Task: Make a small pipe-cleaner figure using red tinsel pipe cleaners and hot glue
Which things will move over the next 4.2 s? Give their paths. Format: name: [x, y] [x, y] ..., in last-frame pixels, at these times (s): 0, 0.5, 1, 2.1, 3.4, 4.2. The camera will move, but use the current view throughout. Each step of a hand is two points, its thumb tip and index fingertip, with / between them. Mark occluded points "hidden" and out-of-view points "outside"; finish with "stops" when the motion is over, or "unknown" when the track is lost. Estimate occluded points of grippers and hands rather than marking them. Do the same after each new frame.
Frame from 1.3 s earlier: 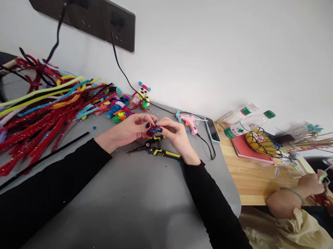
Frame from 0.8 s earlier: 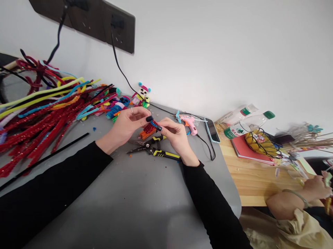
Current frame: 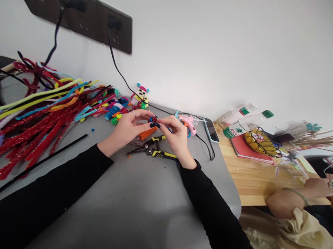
left hand: [159, 124]/[153, 118] [160, 124]/[154, 120] [154, 118]/[152, 115] [156, 121]/[154, 118] [152, 117]/[154, 118] [147, 117]/[153, 117]

